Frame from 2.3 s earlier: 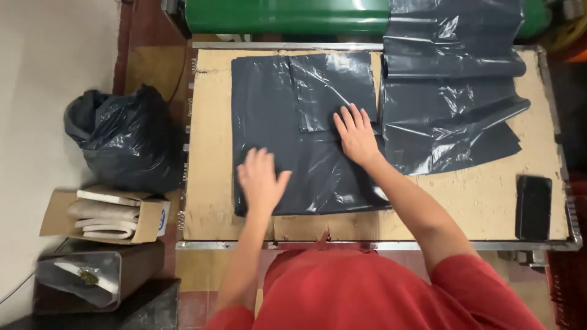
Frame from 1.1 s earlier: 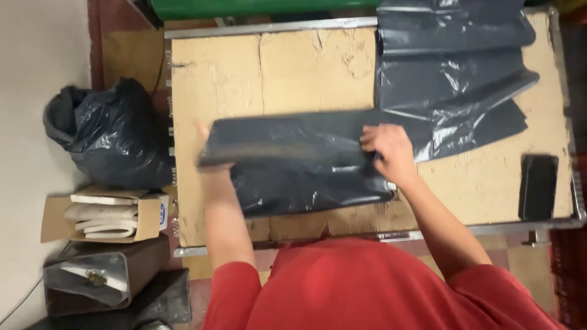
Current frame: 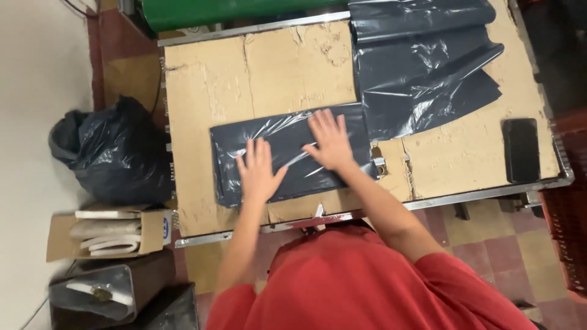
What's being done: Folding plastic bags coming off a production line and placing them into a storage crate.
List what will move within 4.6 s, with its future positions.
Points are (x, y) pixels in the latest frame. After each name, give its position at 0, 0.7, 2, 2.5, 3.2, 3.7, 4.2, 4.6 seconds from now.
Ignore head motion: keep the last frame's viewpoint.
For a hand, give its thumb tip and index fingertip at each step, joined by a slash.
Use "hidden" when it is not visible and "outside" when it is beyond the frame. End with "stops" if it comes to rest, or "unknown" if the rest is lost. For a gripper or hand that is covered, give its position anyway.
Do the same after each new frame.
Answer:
dark gray plastic bag: (292, 154) (298, 185) (257, 179) stops
dark gray plastic bag: (424, 57) (424, 57) (425, 41) (454, 71) (451, 94) (404, 87) (412, 84) (426, 114)
left hand: (285, 172)/(268, 146) (270, 174)/(274, 189) (381, 98)/(373, 105) (379, 119)/(388, 117) (369, 28)/(366, 32) (352, 47)/(344, 52) (438, 76)/(433, 52) (359, 58)/(383, 60)
right hand: (302, 149)/(308, 119) (319, 214)/(312, 212) (503, 55)/(518, 35) (566, 89)/(559, 88) outside/(585, 35) (474, 39)/(478, 42) (462, 35)/(474, 35) (504, 68)/(505, 63)

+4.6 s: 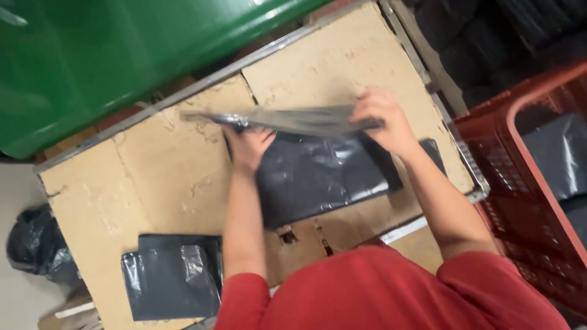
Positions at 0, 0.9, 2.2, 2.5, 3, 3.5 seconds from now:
dark gray plastic bag: (172, 278) (172, 278) (172, 278) (172, 278) (187, 265) (180, 280)
dark gray plastic bag: (316, 160) (317, 182) (337, 219) (298, 220) (298, 220) (163, 305)
left hand: (227, 125)/(256, 116) (279, 225)/(275, 223) (322, 185)/(313, 185) (208, 249)/(193, 247) (121, 292)/(130, 291) (112, 307)/(126, 291)
right hand: (350, 128)/(352, 119) (324, 232)/(309, 199) (357, 178)/(369, 141) (335, 182)/(340, 179) (338, 187)/(352, 186) (217, 244)/(221, 237)

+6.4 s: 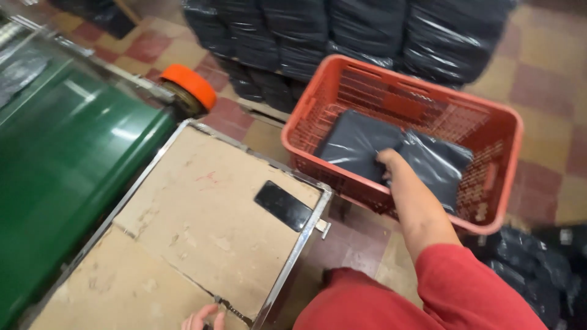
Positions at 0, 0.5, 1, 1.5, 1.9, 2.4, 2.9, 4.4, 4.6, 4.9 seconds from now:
left hand: (221, 313)/(216, 308) outside outside outside outside outside outside outside unknown
right hand: (377, 160)/(379, 163) (360, 146)/(385, 137) (196, 281)/(189, 260) (191, 296)/(189, 272) (192, 289)/(191, 268) (191, 288)/(191, 267) (157, 235)/(164, 226) outside/(151, 293) outside (156, 325)/(140, 316)

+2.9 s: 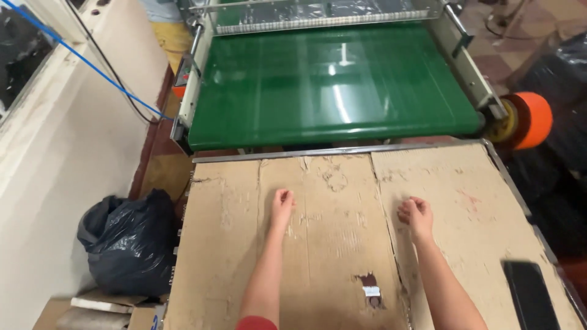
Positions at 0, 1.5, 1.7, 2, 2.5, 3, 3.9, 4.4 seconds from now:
dark gray plastic bag: hidden (263, 194) (255, 272) (262, 260) (266, 232) (277, 233) (285, 232) (286, 233)
left hand: (292, 191)/(290, 190) (270, 294)/(269, 290) unknown
right hand: (408, 200)/(411, 198) (364, 264)/(387, 237) (355, 288)/(357, 275) (371, 260)/(367, 242) (363, 252)/(374, 236) (373, 265)/(373, 262) (358, 261)/(362, 264) (367, 265)/(371, 268)

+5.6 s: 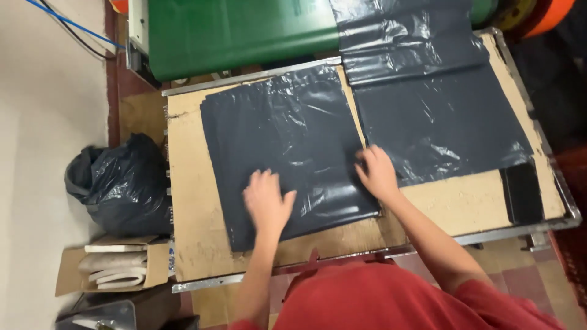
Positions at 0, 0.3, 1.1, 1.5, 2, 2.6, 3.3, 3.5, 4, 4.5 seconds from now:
dark gray plastic bag: (289, 158) (290, 157) (292, 186) (291, 191) (294, 205) (304, 196) (266, 204) stops
dark gray plastic bag: (429, 87) (429, 87) (429, 87) (429, 87) (429, 87) (429, 87) (444, 64) (450, 67) (507, 79) (571, 176)
left hand: (288, 194)/(273, 177) (323, 163)/(314, 140) (209, 162)/(232, 160) (253, 228)/(236, 210) (296, 267)/(288, 265) (266, 194)/(258, 195) (412, 188)/(409, 153) (424, 195)/(412, 154) (392, 186)/(405, 175) (379, 229)/(394, 245)
right hand: (358, 166)/(359, 158) (324, 98)/(328, 71) (356, 187)/(348, 184) (359, 219)/(347, 195) (296, 267)/(286, 248) (356, 209)/(348, 210) (481, 128)/(506, 122) (483, 115)/(491, 112) outside outside

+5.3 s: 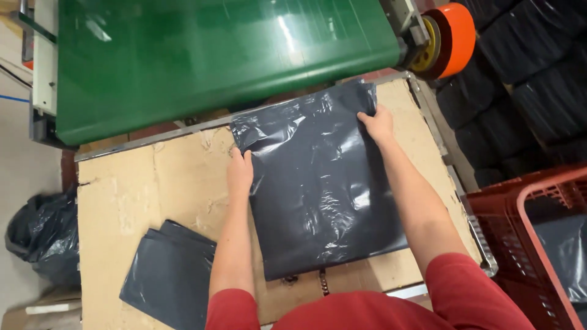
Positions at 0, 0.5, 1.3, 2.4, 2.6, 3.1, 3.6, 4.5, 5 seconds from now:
dark gray plastic bag: (323, 182) (318, 179) (324, 219) (368, 233) (371, 236) (372, 232) (256, 244) (196, 268) (240, 293)
left hand: (249, 151)/(238, 150) (325, 187)/(317, 171) (256, 205)/(243, 201) (333, 205)/(325, 214) (333, 222)/(318, 224) (336, 223)/(326, 212) (183, 285)/(165, 271) (164, 255)/(150, 250) (203, 306)/(190, 292)
right hand: (358, 113)/(365, 110) (347, 114)/(355, 103) (406, 238)/(392, 228) (384, 265)/(382, 276) (385, 265)/(383, 271) (382, 268)/(382, 264) (287, 261)/(289, 239) (214, 285)/(226, 253) (260, 300)/(262, 296)

